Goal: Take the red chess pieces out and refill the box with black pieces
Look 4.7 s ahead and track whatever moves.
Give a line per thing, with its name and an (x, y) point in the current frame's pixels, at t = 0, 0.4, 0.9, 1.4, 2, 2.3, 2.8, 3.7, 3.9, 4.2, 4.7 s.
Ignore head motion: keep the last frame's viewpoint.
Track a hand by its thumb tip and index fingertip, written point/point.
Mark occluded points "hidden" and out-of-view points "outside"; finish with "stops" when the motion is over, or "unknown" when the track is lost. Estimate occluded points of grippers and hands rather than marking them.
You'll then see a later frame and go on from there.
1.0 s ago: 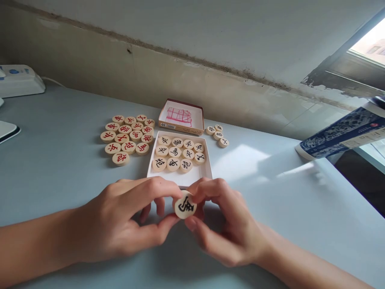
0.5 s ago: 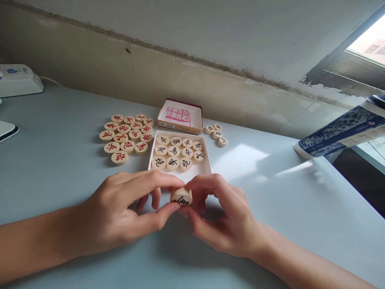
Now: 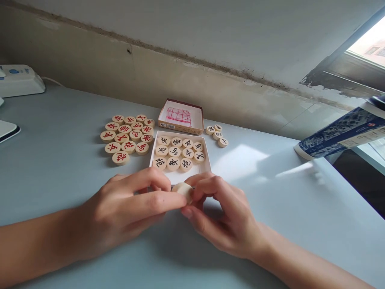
round wooden chess piece with black horse character: (182, 193) (185, 201) (199, 168) (198, 171) (198, 167) (198, 165) (199, 162) stops
left hand: (163, 199)/(186, 206) (174, 204)/(179, 202) (165, 188)/(180, 186) (163, 184)/(180, 182) (162, 186)/(175, 187) (164, 187)/(175, 187) (166, 185)/(176, 185) (165, 186)/(177, 183) stops
right hand: (184, 207)/(194, 208) (192, 203)/(186, 204) (204, 176)/(199, 182) (198, 170)/(200, 182) (187, 179)/(191, 177) (186, 182)/(191, 176) (186, 189)/(185, 186) (190, 185)/(190, 187) (189, 184)/(184, 175) (190, 185)/(184, 174) (189, 185)/(182, 172)

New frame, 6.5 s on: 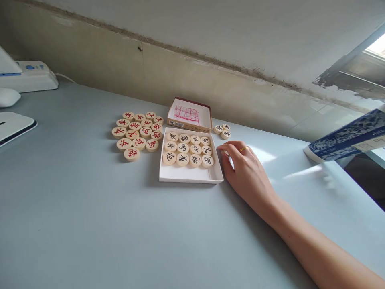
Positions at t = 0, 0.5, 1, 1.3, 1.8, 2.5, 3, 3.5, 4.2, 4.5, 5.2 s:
round wooden chess piece with black advisor character: (224, 153) (224, 153) (232, 153) (192, 208) (196, 187) (194, 193) (195, 202) (195, 202) (192, 202) (196, 197) (202, 199)
right hand: (226, 154)/(217, 150) (225, 154)/(217, 151) (227, 162)/(233, 139) (199, 220)/(190, 214) (201, 199)/(200, 190) (193, 227)/(201, 205) (196, 204)/(204, 204) (184, 227)/(208, 212) (185, 229)/(208, 212) (190, 209)/(200, 206) (193, 207)/(199, 203)

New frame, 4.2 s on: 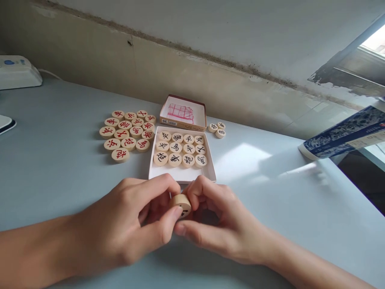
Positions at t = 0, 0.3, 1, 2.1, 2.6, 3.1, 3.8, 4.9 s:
round wooden chess piece with black advisor character: (181, 206) (185, 201) (192, 201) (184, 208) (182, 199) (177, 201) (178, 209) (182, 207)
left hand: (179, 210)/(177, 215) (177, 206)/(182, 209) (183, 209)/(174, 220) (182, 215)/(182, 210) (180, 212)/(186, 201) (177, 210)/(171, 208) (176, 217)/(167, 216) (173, 216)/(167, 218)
right hand: (174, 234)/(198, 215) (177, 214)/(190, 209) (183, 210)/(190, 206) (187, 228)/(193, 212) (183, 210)/(191, 208) (178, 209)/(177, 205) (177, 220)/(193, 213) (178, 213)/(189, 208)

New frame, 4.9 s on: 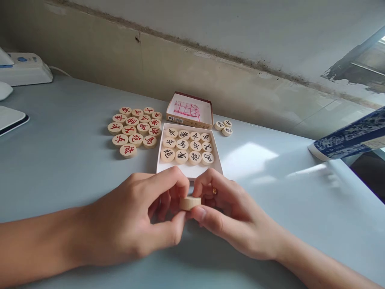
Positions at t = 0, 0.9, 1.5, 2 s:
round wooden chess piece with black advisor character: (190, 203) (194, 192) (203, 167) hidden
left hand: (181, 211)/(174, 214) (180, 191)/(197, 195) (174, 202)/(187, 213) (177, 192)/(188, 192)
right hand: (187, 208)/(197, 204) (194, 197)/(210, 203) (207, 170)/(205, 169) (196, 181)/(193, 179)

